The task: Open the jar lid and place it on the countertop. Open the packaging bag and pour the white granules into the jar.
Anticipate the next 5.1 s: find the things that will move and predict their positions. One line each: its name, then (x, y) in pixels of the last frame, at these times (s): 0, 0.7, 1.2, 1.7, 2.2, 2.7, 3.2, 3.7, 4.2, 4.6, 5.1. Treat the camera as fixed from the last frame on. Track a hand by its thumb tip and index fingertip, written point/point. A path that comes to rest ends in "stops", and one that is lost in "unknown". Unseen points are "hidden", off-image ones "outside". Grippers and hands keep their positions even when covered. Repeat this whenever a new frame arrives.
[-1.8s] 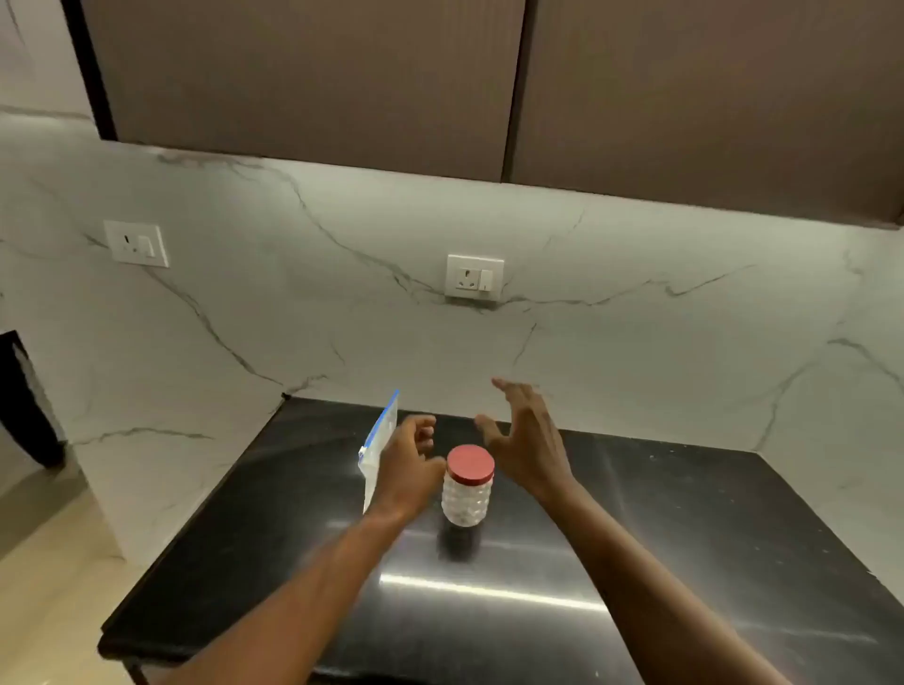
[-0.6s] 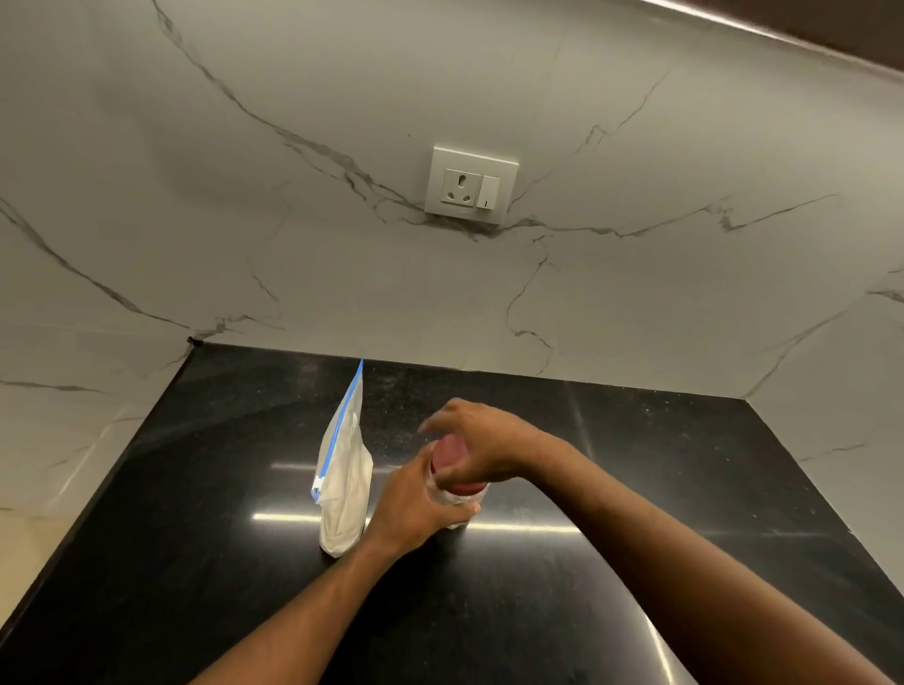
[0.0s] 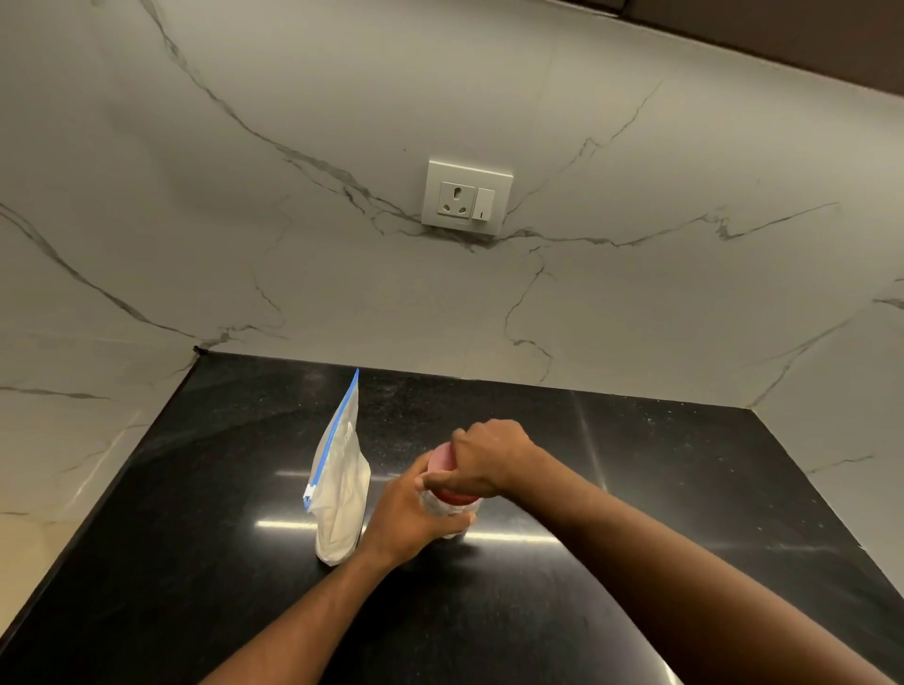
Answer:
red jar lid: (451, 472) (447, 482) (491, 459) (516, 505) stops
translucent bag with blue zipper: (339, 477) (339, 477) (339, 477) (339, 477) (339, 477) (343, 501) (340, 488) (339, 478) (338, 488) (335, 485) (336, 501)
left hand: (479, 522)/(455, 452) (477, 524)/(448, 469) (481, 519)/(460, 455) (484, 517)/(451, 451) (406, 508)/(402, 493) (310, 515)/(294, 499) (306, 511)/(295, 497) (306, 504)/(297, 496) (332, 442)/(340, 445) (279, 437)/(282, 434) (385, 400)/(365, 434)
right hand: (424, 483)/(462, 448) (464, 510)/(415, 458) (487, 476)/(449, 416) (498, 529)/(540, 481) (446, 481)/(440, 463) (315, 493)/(280, 483) (349, 443)/(319, 435) (368, 391)/(356, 378) (340, 427)/(339, 439) (366, 439)/(371, 452) (358, 443)/(350, 450)

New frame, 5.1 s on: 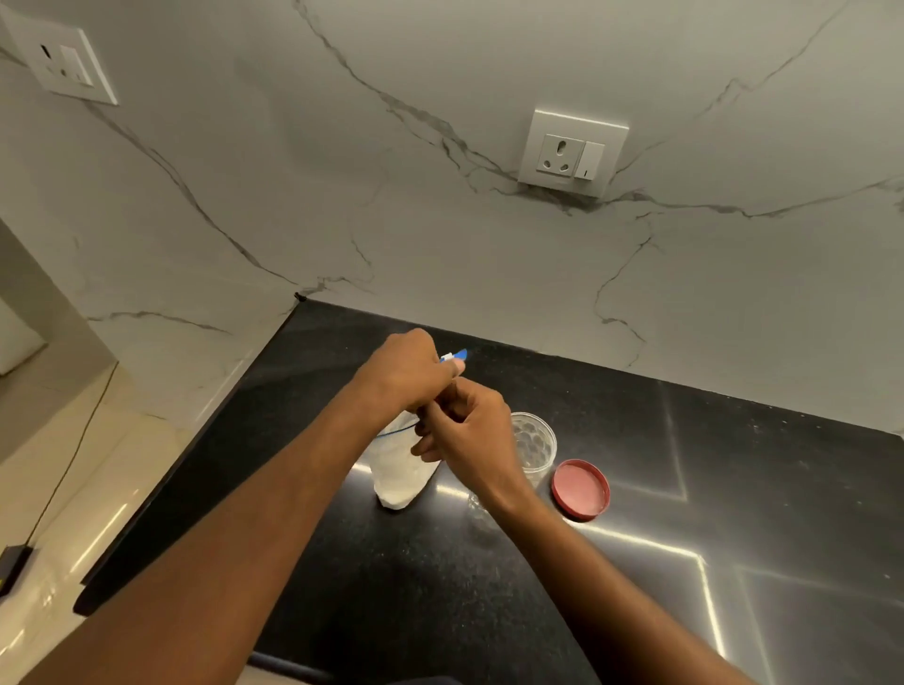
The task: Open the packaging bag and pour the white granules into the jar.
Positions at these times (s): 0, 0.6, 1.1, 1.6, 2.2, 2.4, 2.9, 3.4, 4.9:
translucent bag with blue zipper: (404, 449) (527, 314) (634, 365) (644, 417) (619, 402) (612, 397) (609, 391) stops
left hand: (460, 359)/(437, 389) (563, 232)/(539, 265) (638, 284)/(640, 313) (562, 376)/(570, 392) (525, 375)/(537, 381) (519, 373)/(529, 376) (516, 376)/(529, 376) (518, 380)/(531, 388) (516, 384)/(529, 384)
right hand: (429, 396)/(421, 401) (583, 347)/(564, 354) (733, 384)/(719, 393) (780, 383)/(758, 401) (734, 366)/(732, 357) (725, 359)/(725, 350) (715, 345)/(715, 335) (718, 342)/(719, 332) (700, 329)/(702, 316)

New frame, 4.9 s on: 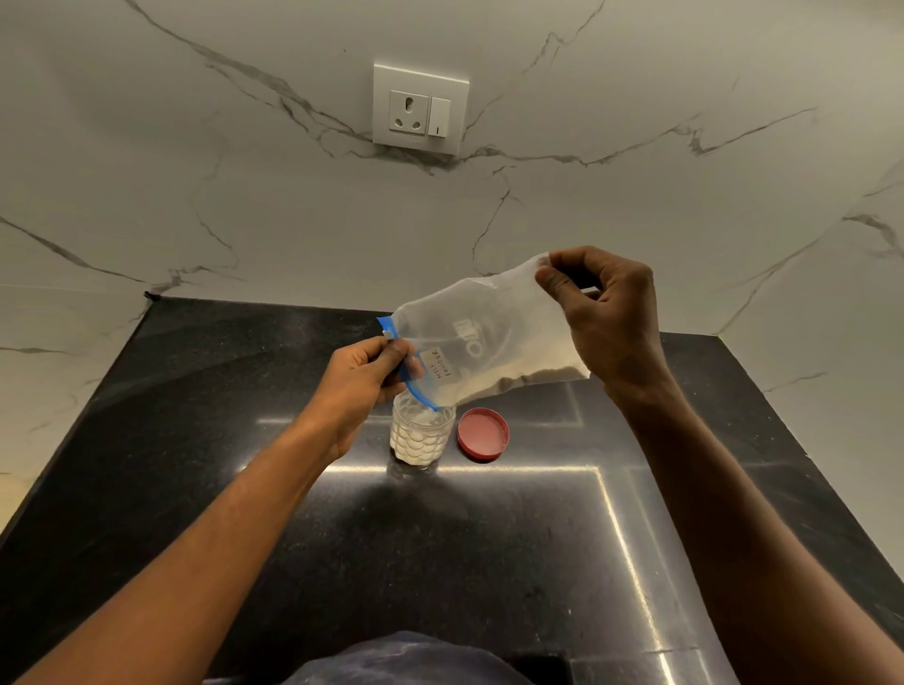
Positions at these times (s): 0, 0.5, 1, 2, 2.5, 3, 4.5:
translucent bag with blue zipper: (487, 333) (486, 334) (486, 337) (477, 357) (460, 355) (468, 346) (465, 340)
left hand: (401, 346)/(414, 344) (399, 350)/(414, 352) (418, 365)/(381, 333) (497, 314)/(503, 316) (373, 339)/(346, 325) (393, 360)/(392, 339) (395, 360)/(389, 333)
right hand: (546, 266)/(547, 255) (541, 267)/(543, 253) (548, 269)/(549, 258) (530, 361)/(533, 335) (532, 351)/(540, 350) (551, 326)/(550, 331) (536, 312)/(540, 303)

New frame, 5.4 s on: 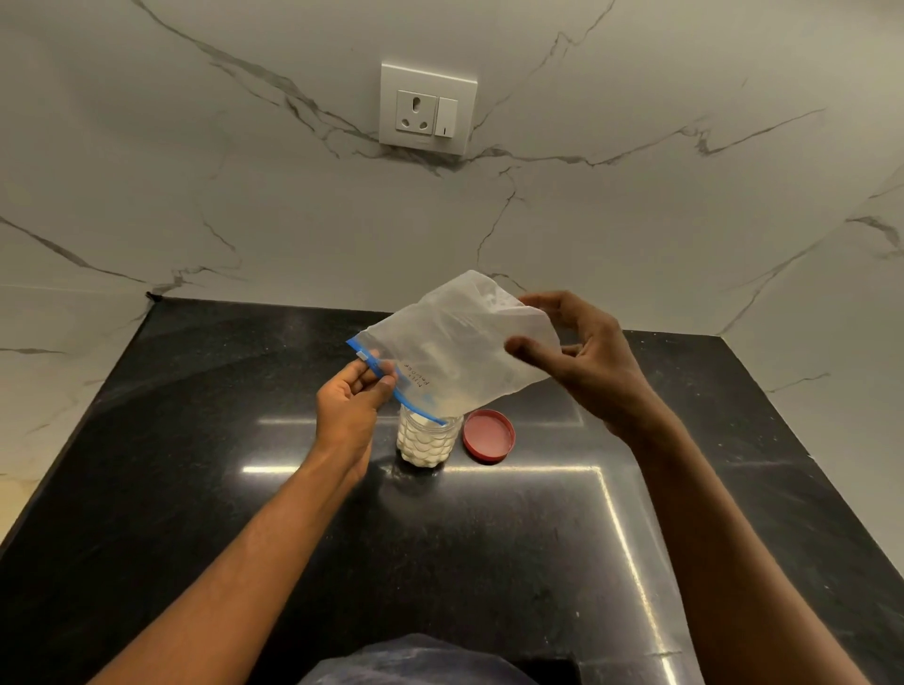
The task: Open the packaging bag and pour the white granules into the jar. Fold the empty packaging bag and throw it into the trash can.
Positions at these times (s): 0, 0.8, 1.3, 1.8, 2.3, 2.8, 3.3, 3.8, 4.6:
translucent bag with blue zipper: (455, 346) (442, 337) (445, 348) (450, 341) (455, 353) (463, 358) (471, 352) (509, 323) (490, 377)
left hand: (395, 376)/(389, 356) (393, 378)/(388, 360) (391, 380)/(386, 357) (394, 382)/(390, 356) (403, 377)/(399, 353) (401, 380)/(393, 354) (407, 378)/(404, 358) (455, 251)/(460, 256) (533, 287)/(532, 287)
right hand: (510, 342)/(516, 310) (502, 327)/(508, 338) (506, 347)/(514, 351) (516, 340)/(528, 355) (482, 313)/(509, 326) (511, 313)/(509, 316) (523, 314)/(523, 304) (595, 330)/(617, 277) (564, 292)/(553, 290)

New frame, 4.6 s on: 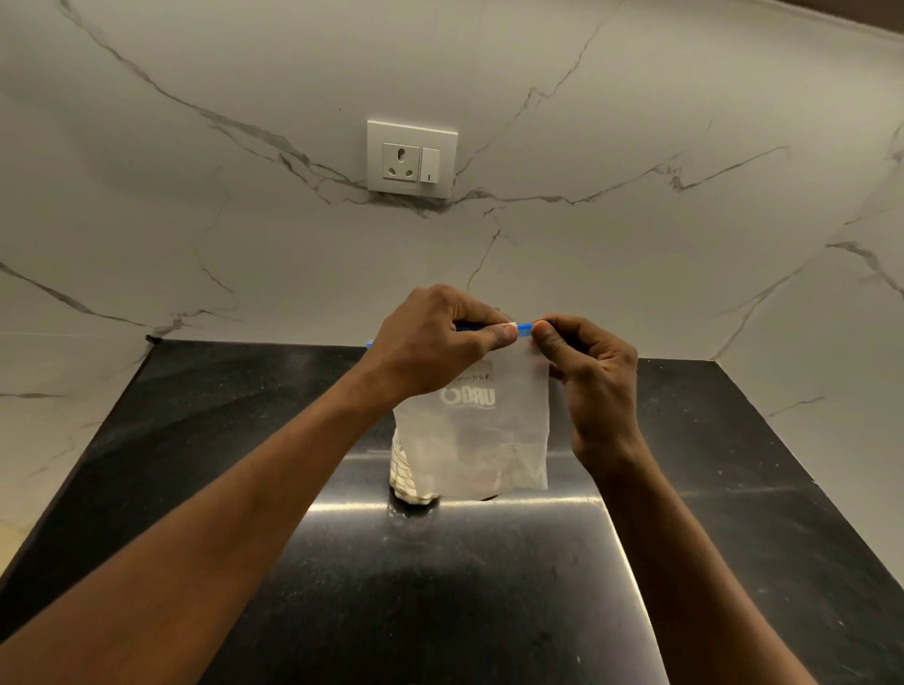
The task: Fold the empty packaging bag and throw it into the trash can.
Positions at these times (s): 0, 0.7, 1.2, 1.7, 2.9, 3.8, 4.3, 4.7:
translucent bag with blue zipper: (473, 414) (479, 399) (470, 388) (450, 396) (469, 405) (428, 408) (426, 415) (431, 423)
left hand: (511, 325)/(512, 325) (425, 323)/(429, 325) (441, 384)/(440, 362) (412, 389)/(421, 362) (456, 410)/(455, 392) (447, 391)/(454, 380) (413, 391)/(425, 382) (425, 405)/(432, 400)
right hand: (542, 328)/(532, 327) (560, 325)/(552, 327) (559, 320)/(551, 323) (498, 387)/(491, 367) (479, 380)/(478, 371) (439, 428)/(442, 369) (442, 420)/(469, 380) (445, 425)/(449, 406)

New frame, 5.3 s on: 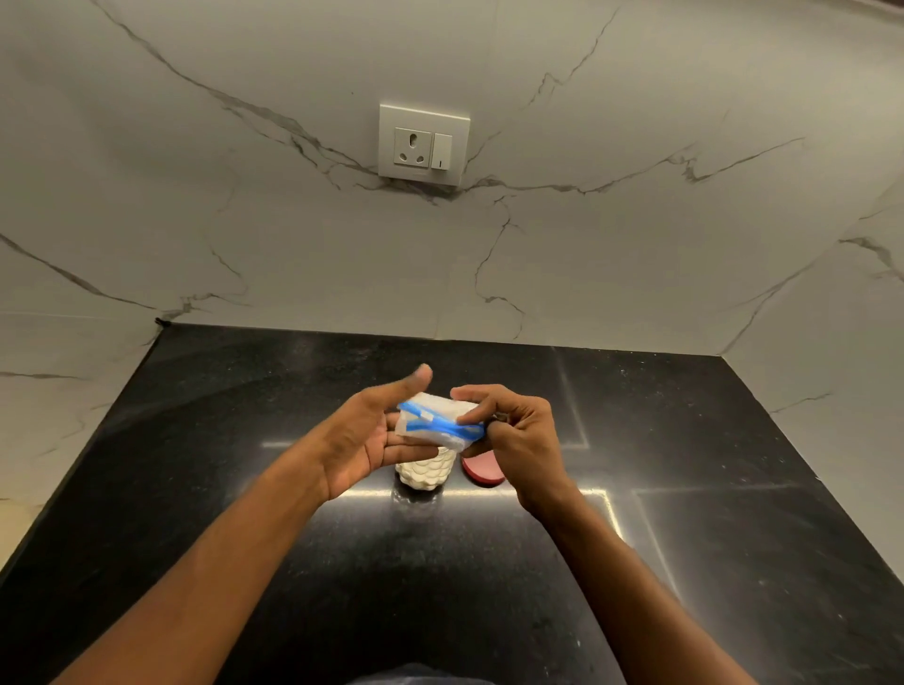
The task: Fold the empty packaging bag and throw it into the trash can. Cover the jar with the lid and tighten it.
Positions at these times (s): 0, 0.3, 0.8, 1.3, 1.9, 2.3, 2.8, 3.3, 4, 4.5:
translucent bag with blue zipper: (439, 419) (438, 411) (439, 421) (406, 416) (94, 610) outside outside outside stops
left hand: (430, 379)/(438, 405) (428, 405)/(430, 395) (430, 411)/(431, 402) (378, 410)/(379, 400) outside outside outside outside outside outside
right hand: (484, 426)/(462, 425) (475, 408)/(456, 389) (449, 418)/(445, 415) (425, 413)/(419, 412) outside outside outside outside outside outside

